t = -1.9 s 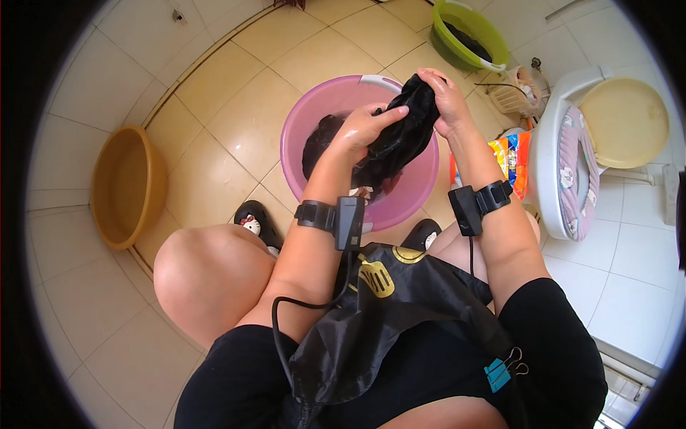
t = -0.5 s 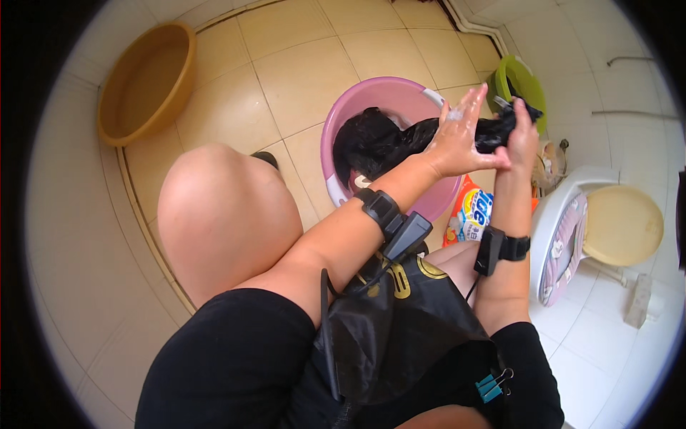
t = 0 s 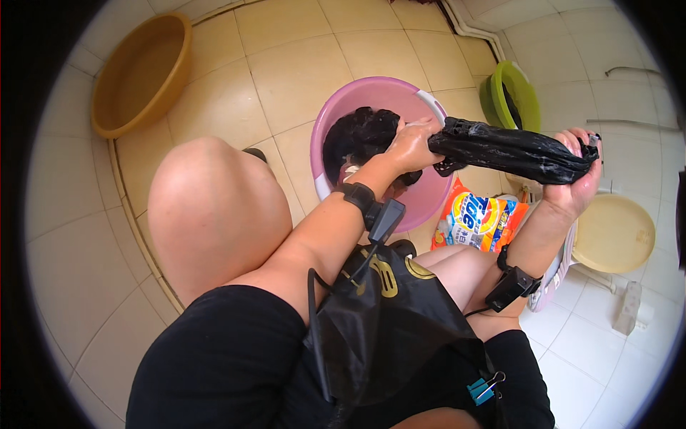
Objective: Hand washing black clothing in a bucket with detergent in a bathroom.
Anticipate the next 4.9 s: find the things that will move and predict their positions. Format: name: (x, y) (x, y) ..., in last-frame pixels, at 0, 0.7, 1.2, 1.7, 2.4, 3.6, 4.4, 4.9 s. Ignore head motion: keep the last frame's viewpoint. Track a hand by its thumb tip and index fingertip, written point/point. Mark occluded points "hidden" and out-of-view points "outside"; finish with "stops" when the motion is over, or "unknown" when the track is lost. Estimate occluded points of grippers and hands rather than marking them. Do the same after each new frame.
black garment: (495, 148) (451, 125) (441, 160) (431, 136) (432, 136) (406, 136) (410, 143) (416, 154)
left hand: (448, 156)/(451, 129) (446, 121)/(448, 91) (451, 156)/(461, 135) (424, 102)/(446, 127) (427, 108)/(441, 116) (414, 120)/(419, 126) (405, 112)/(413, 119) (424, 134)/(436, 140)
right hand: (602, 148)/(595, 145) (480, 145)/(487, 138) (444, 158)/(459, 110) (440, 144)/(437, 136) (446, 155)/(441, 135) (436, 138)/(426, 141) (436, 141)/(428, 131) (412, 173)/(419, 157)

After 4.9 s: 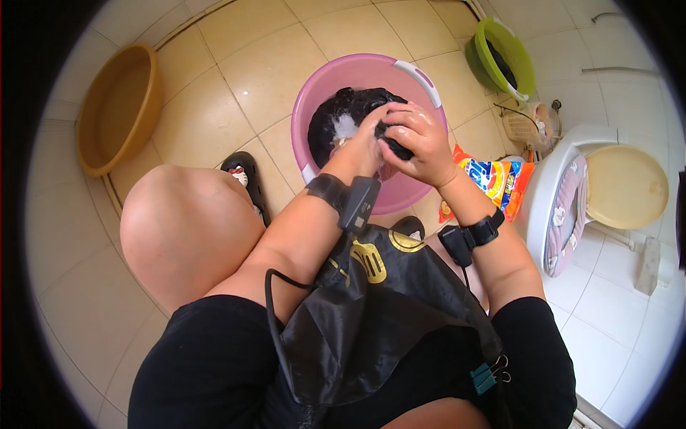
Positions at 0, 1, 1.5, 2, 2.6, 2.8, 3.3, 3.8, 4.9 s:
black garment: (388, 127) (390, 94) (404, 97) (435, 92) (413, 154) (405, 148) (397, 128) (400, 116) (399, 170)
left hand: (394, 104)/(408, 108) (405, 106)/(388, 94) (393, 80)/(405, 78) (425, 89)/(444, 85) (430, 137)/(429, 143) (423, 131)/(423, 139) (420, 177)/(432, 159) (436, 162)/(449, 145) unknown
right hand: (385, 147)/(388, 129) (423, 109)/(422, 115) (443, 90)/(423, 89) (440, 83)/(429, 77) (399, 110)/(399, 100) (396, 102)/(399, 95) (449, 72)/(422, 83) (494, 72)/(440, 53) (419, 110)/(423, 108)

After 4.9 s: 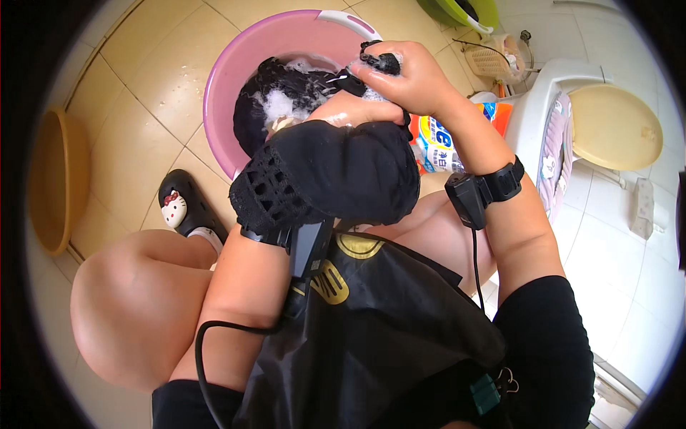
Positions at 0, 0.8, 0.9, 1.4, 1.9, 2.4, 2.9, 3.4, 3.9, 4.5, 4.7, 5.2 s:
black garment: (343, 161) (329, 105) (331, 100) (335, 91) (339, 94) (319, 85) (328, 84) outside outside stops
right hand: (358, 72)/(364, 66) (371, 44)/(355, 60) (397, 42)/(366, 53) (419, 22)/(385, 12) (332, 68)/(347, 66) (361, 48)/(363, 39) (347, 77)/(345, 57) outside (526, 50)/(514, 46) (658, 154)/(651, 147) (680, 188)/(674, 179) (578, 416)/(577, 411)

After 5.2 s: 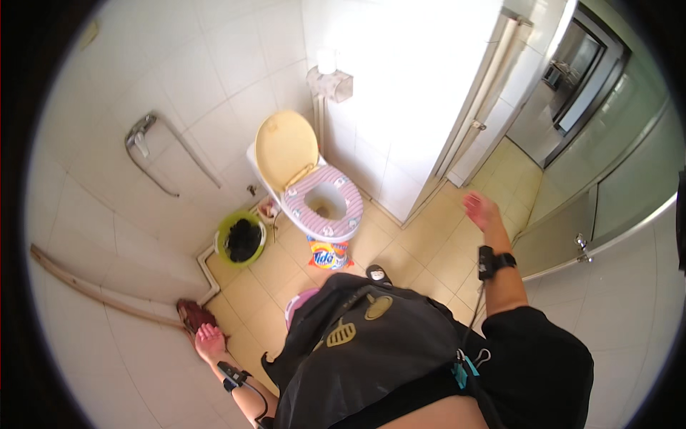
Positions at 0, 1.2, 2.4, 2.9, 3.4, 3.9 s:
left hand: (196, 334)/(197, 330) (439, 140)/(441, 142) (546, 118)/(546, 121) (523, 91)/(523, 92) (496, 68)/(496, 69) (470, 62)/(470, 63)
right hand: (472, 192)/(468, 193) (566, 186)/(562, 184) (579, 168)/(576, 168) (565, 127)/(562, 127) (542, 99)/(540, 101) (492, 66)/(491, 68)

